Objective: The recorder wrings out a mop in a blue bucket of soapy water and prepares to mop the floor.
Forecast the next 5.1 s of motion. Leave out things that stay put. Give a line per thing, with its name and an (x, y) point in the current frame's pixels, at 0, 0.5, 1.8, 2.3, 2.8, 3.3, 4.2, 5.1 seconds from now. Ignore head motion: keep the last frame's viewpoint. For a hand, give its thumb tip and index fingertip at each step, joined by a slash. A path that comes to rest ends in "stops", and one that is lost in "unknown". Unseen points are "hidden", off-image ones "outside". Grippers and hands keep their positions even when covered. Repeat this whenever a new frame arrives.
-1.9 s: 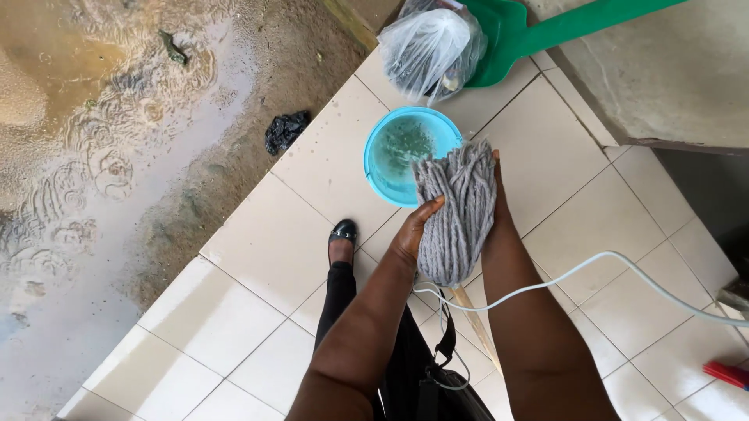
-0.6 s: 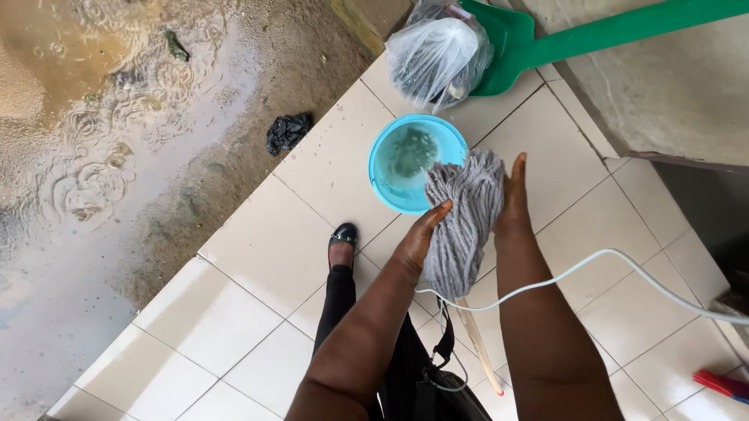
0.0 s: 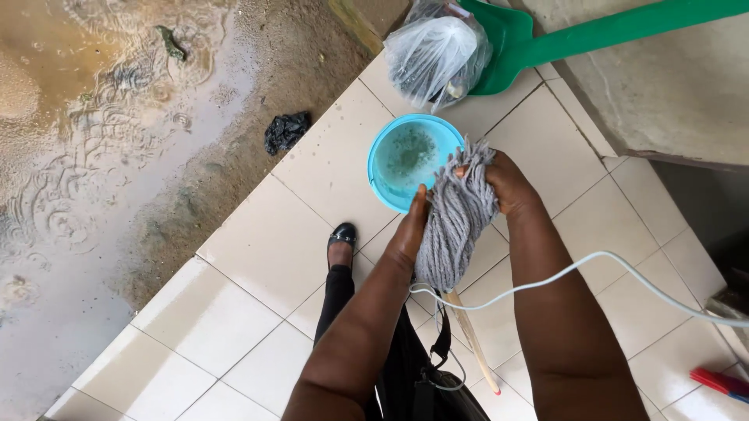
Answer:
grey string mop with wooden handle: (453, 234) (456, 240) (437, 231) (481, 233) (570, 265) (552, 229) (650, 331) (632, 312)
left hand: (432, 190)/(459, 188) (458, 198)/(460, 202) (427, 183)/(412, 186) (463, 209)/(418, 191) (506, 283)/(489, 252) (493, 304)/(479, 275) outside/(714, 397) (622, 381)/(638, 372)
right hand: (462, 172)/(457, 157) (448, 168)/(447, 167) (451, 310)/(455, 297) (498, 340)/(502, 347) (551, 367)/(555, 381) (530, 367)/(533, 347) outside/(623, 400) (604, 394)/(663, 371)

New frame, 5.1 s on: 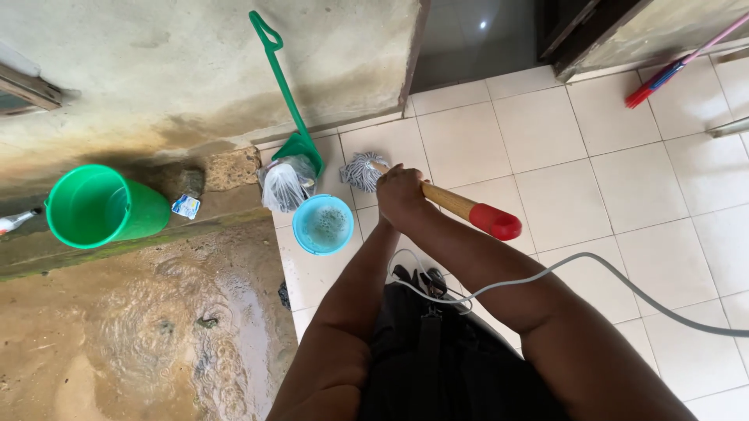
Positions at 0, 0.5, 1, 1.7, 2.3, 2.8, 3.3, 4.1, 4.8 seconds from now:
grey string mop with wooden handle: (367, 171) (384, 175) (414, 189) (390, 193) (362, 166) (369, 217) (359, 207) (365, 169) (431, 160)
left hand: (425, 183)/(420, 174) (422, 169)/(410, 164) (452, 195)/(439, 189) (428, 179)/(422, 189) (398, 174)/(390, 170) (432, 185)/(421, 192) (410, 164)/(403, 180) (433, 167)/(419, 169) (508, 164)/(489, 167)
right hand: (394, 200)/(393, 171) (430, 217)/(435, 206) (477, 231)/(481, 220) (468, 202)/(488, 191) (410, 196)/(431, 193) (464, 173)/(485, 179) (447, 182)/(464, 183) (435, 187)/(450, 189) (526, 168)/(546, 173)

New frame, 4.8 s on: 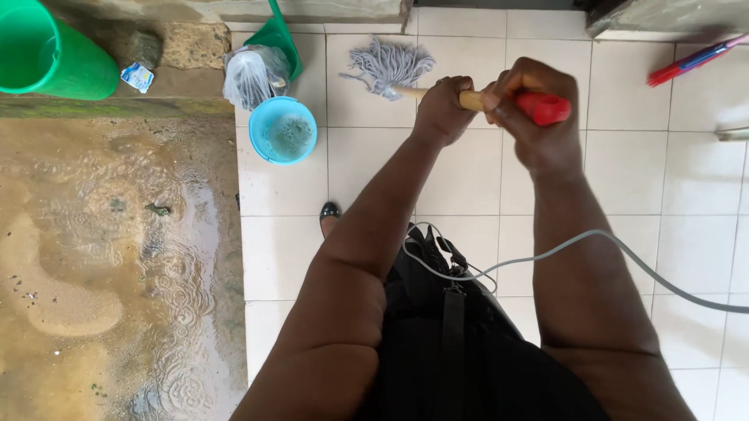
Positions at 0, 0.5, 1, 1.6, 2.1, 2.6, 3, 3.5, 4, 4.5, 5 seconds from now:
grey string mop with wooden handle: (389, 72) (373, 140) (354, 118) (341, 64) (337, 136) (322, 134) (314, 78) (322, 91) (320, 141) (347, 71) (417, 12)
left hand: (487, 103)/(465, 102) (477, 122)/(460, 118) (445, 96)/(432, 90) (411, 77)/(399, 75) (426, 114)/(411, 116) (401, 93)/(387, 98) (386, 78)/(370, 84) (410, 108)/(397, 96) (416, 105)/(405, 93) (415, 71)/(412, 64) (481, 61)/(475, 54)
right hand: (484, 97)/(505, 108) (501, 92)/(523, 115) (446, 77)/(475, 96) (389, 77)/(418, 86) (434, 75)/(464, 94) (390, 83)/(419, 91) (358, 105)/(388, 112) (411, 100)/(434, 109) (446, 64)/(452, 64) (426, 85)/(452, 90) (522, 66)/(545, 83)

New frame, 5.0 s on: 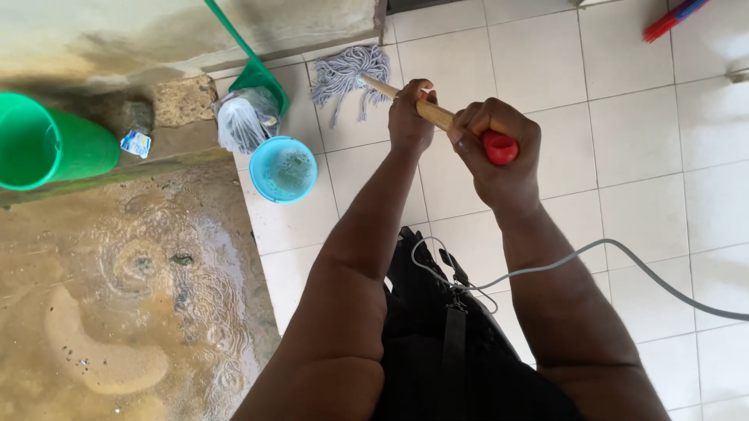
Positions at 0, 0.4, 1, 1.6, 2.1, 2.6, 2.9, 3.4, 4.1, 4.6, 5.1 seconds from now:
grey string mop with wooden handle: (353, 75) (431, 53) (454, 121) (450, 144) (458, 139) (486, 55) (514, 22) (525, 65) (423, 185) (342, 178) (284, 187)
left hand: (435, 93)/(428, 87) (491, 91)/(480, 87) (538, 131)/(521, 128) (511, 127)/(497, 134) (518, 107)/(513, 101) (526, 68)/(516, 60) (556, 69)/(524, 54) (581, 95)/(568, 86) (497, 134)/(481, 148) (407, 136)/(398, 146) (368, 159)/(357, 165)
right hand: (453, 131)/(477, 147) (509, 119)/(529, 133) (665, 90)/(683, 119) (619, 89)/(647, 111) (655, 64)/(685, 95) (643, 78)/(668, 92) (632, 88)/(659, 99) (730, 56)/(748, 81) (643, 125)/(656, 147) (457, 206)/(481, 209) (361, 238)/(388, 240)

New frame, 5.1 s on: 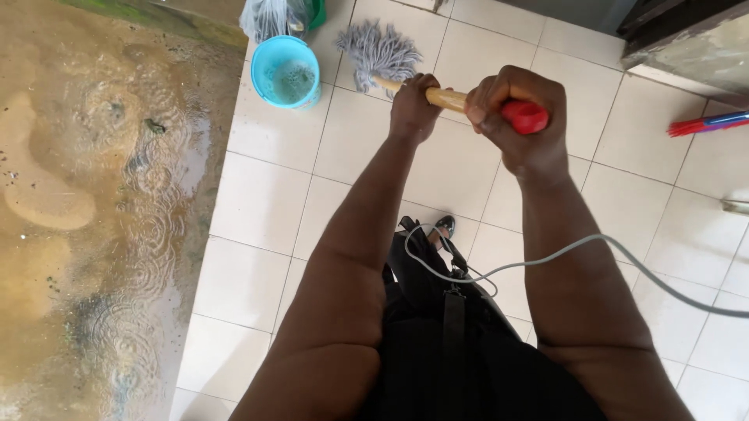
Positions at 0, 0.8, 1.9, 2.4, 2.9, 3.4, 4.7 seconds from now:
grey string mop with wooden handle: (378, 61) (338, 100) (308, 62) (298, 149) (271, 200) (206, 218) (182, 141)
left hand: (449, 90)/(434, 93) (433, 73)/(420, 94) (415, 89)/(402, 77) (416, 133)/(403, 132) (378, 165)/(368, 165) (299, 165)/(291, 173) (89, 77)/(104, 95)
right hand: (472, 110)/(499, 122) (468, 66)/(489, 87) (414, 88)/(425, 97) (442, 103)/(461, 125) (380, 176)/(397, 179) (207, 225)/(237, 227) (230, 93)/(233, 96)

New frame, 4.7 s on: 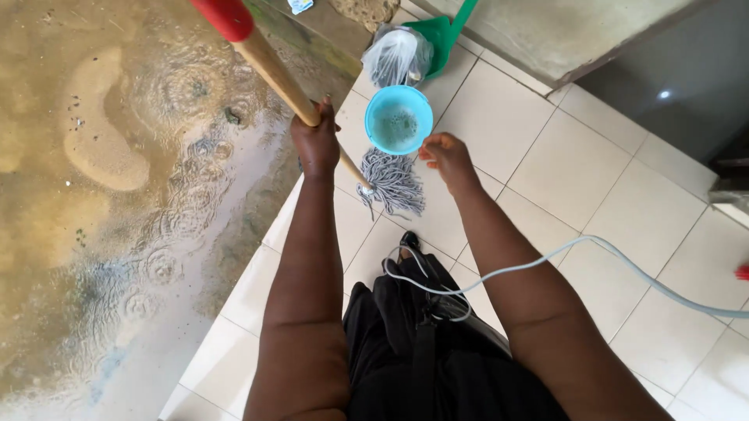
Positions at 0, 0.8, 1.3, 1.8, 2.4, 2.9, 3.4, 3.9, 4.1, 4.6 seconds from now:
grey string mop with wooden handle: (384, 185) (385, 138) (389, 132) (388, 129) (388, 122) (389, 136) (417, 135) (388, 119) (368, 102) (390, 59)
blue plastic bucket: (398, 119) (398, 119) (388, 128) (390, 108) (439, 86) (445, 74) stops
left hand: (330, 101)/(331, 120) (345, 87)/(342, 93) (350, 79)/(350, 85) (348, 76)/(347, 84) (355, 74)/(355, 79) (372, 93)/(370, 99) (416, 140)/(405, 146) (408, 132)/(404, 121) (400, 133)/(400, 123) (432, 111)/(418, 94)
right hand: (425, 144)/(423, 145) (415, 157)/(413, 161) (399, 164)/(398, 170) (398, 159)/(399, 160) (438, 172)/(440, 171) (450, 163)/(453, 172) (472, 37)/outside (426, 34)/(432, 49) (417, 74)/(422, 83) (416, 108)/(428, 118)

